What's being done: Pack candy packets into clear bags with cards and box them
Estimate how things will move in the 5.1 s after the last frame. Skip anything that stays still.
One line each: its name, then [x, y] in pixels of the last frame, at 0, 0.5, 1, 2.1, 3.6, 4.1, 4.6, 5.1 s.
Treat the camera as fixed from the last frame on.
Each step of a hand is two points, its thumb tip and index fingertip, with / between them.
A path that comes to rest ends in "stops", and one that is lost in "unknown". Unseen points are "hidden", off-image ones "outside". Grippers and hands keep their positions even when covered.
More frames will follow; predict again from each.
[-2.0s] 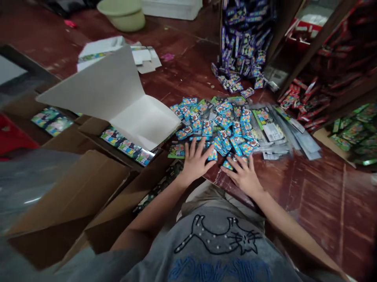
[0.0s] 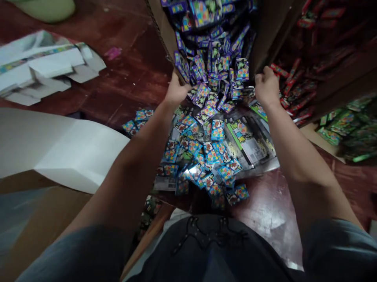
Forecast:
carton of purple candy packets: [212, 33] [219, 56] stops
clear bag with printed card: [246, 143] [250, 141] [308, 187] [340, 251] [182, 172] [169, 174] [188, 213] [212, 209]
blue candy packet: hidden hidden hidden hidden hidden [244, 190] [242, 192] [231, 184]
purple candy packet: hidden hidden hidden hidden hidden [254, 121] [251, 176] [279, 207]
left hand: [189, 78]/[181, 66] [194, 203]/[187, 192] [233, 195]/[231, 172] [278, 230]/[280, 200] [179, 168]/[183, 168] [160, 168]/[161, 159] [182, 235]/[173, 196] [200, 217]/[200, 200]

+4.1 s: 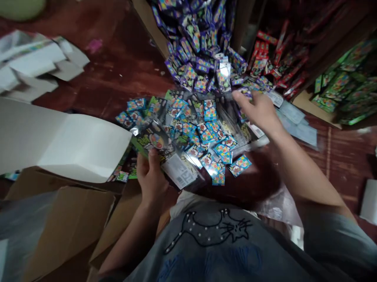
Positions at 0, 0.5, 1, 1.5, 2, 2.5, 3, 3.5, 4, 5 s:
clear bag with printed card: [165, 155] [188, 189] [212, 186] [256, 195] [264, 194] [266, 193] [267, 190] [258, 189] [258, 189] [267, 189]
blue candy packet: [240, 165] [238, 167] [228, 162] [293, 196] [290, 203] hidden hidden hidden hidden hidden
purple candy packet: [243, 94] [246, 151] [275, 176] [311, 206] [306, 212] [298, 207] hidden hidden hidden hidden
red candy packet: hidden hidden hidden hidden hidden hidden hidden hidden [307, 153] [313, 188]
green candy packet: hidden hidden hidden hidden hidden hidden hidden [361, 108] [329, 173] [327, 199]
left hand: [153, 147]/[155, 142] [183, 208]/[171, 175] [201, 195]/[200, 180] [247, 207]/[261, 184] [256, 202]/[270, 182] [258, 202]/[276, 181] [259, 206]/[272, 179] [294, 77]/[298, 65] [301, 143]/[302, 146] [281, 207]/[307, 172]
right hand: [233, 94]/[240, 99] [237, 158]/[247, 140] [213, 147]/[230, 131] [293, 214]/[306, 187] [290, 219]/[289, 190] [301, 224]/[299, 197] [287, 216]/[291, 195] [345, 122]/[342, 110] [348, 166]/[333, 164] [305, 203]/[321, 176]

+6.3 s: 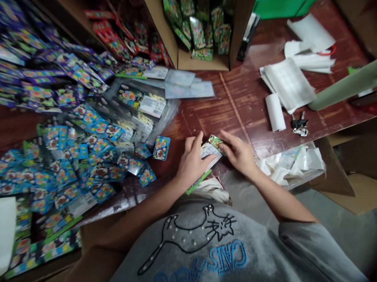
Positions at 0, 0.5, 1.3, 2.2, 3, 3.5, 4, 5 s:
clear bag with printed card: [201, 164] [193, 165] [186, 176] [186, 179] [189, 175] [187, 167] [184, 158] [185, 168]
green candy packet: [216, 143] [198, 135] hidden hidden hidden hidden hidden hidden
curled white backing paper: [275, 112] [275, 112] [275, 112] [275, 112] [328, 139] hidden hidden hidden
white label sheet: [310, 33] [310, 33] [310, 33] [310, 33] [310, 33] [310, 33] outside [224, 152]
left hand: [212, 156]/[204, 133] [193, 152]/[189, 139] [181, 161]/[177, 155] [185, 153]/[183, 155] [190, 150]/[190, 149] [184, 145]/[187, 145] [177, 142]/[183, 137] [220, 122]/[209, 130]
right hand: [219, 146]/[215, 131] [201, 132]/[202, 128] [195, 160]/[195, 154] [190, 152]/[192, 155] [317, 146]/[310, 149] [293, 90]/[298, 82] [307, 8]/[313, 7] [240, 126]/[243, 133]

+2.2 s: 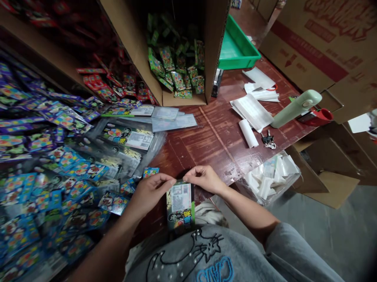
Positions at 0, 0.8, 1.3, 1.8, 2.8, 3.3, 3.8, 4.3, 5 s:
clear bag with printed card: [180, 208] [183, 202] [179, 194] [175, 186] [178, 197] stops
curled white backing paper: [248, 133] [294, 148] hidden hidden hidden hidden hidden hidden hidden
white label sheet: [259, 78] [259, 78] [259, 78] [257, 54] [212, 175] [209, 165] [208, 162] [211, 164] [209, 167]
left hand: [177, 181]/[175, 183] [181, 177]/[180, 175] [175, 172]/[178, 172] [168, 171]/[173, 165] [206, 150]/[197, 157] [207, 151]/[205, 151] [201, 148]/[197, 145] [206, 143]/[202, 147] [202, 154]/[193, 137]
right hand: [182, 179]/[184, 182] [287, 155]/[283, 158] [258, 116]/[260, 110] [253, 68]/[256, 66] [222, 152]/[226, 156] [213, 151]/[216, 150] [222, 148]/[225, 148] [231, 147]/[229, 145] [222, 144]/[228, 125]

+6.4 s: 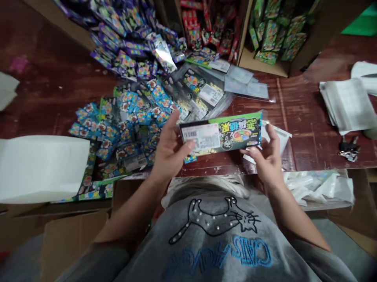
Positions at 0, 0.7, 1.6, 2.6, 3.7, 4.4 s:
clear bag with printed card: [221, 134] [217, 170] [219, 173] [182, 166] [115, 182] [69, 172]
filled clear bag with printed card: [125, 166] [125, 166] [125, 166] [125, 166] [123, 157] [122, 155]
left hand: [195, 143]/[181, 117] [209, 157]/[208, 155] [218, 162]/[217, 156] [177, 174]/[176, 154] [116, 175]/[112, 169] [60, 186]/[33, 192]
right hand: [253, 147]/[272, 121] [223, 156]/[230, 130] [235, 161]/[241, 130] [191, 145]/[189, 140] [128, 167]/[111, 150] [112, 157]/[131, 157]

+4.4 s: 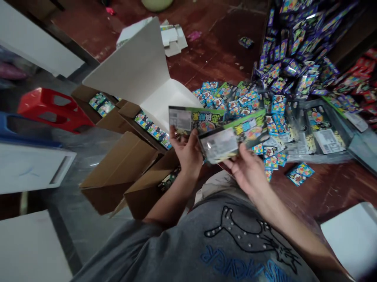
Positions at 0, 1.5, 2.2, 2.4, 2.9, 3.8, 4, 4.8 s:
clear bag with printed card: [196, 122] [204, 127] [207, 124] stops
filled clear bag with printed card: [234, 137] [202, 137] hidden hidden hidden hidden hidden hidden
clear bag with printed card: outside outside [374, 155] outside [354, 153] [287, 197] [282, 185] [269, 180]
left hand: [190, 128]/[172, 119] [201, 132]/[197, 123] [342, 193]/[347, 187] outside/[376, 131] [362, 164]/[347, 128] [295, 206]/[290, 199] [286, 180]/[279, 176] [271, 175]/[264, 152]
right hand: [244, 139]/[243, 144] [253, 113]/[249, 106] outside outside outside/[374, 187] [318, 214]/[312, 206] [300, 194]/[300, 187] [283, 199]/[300, 176]

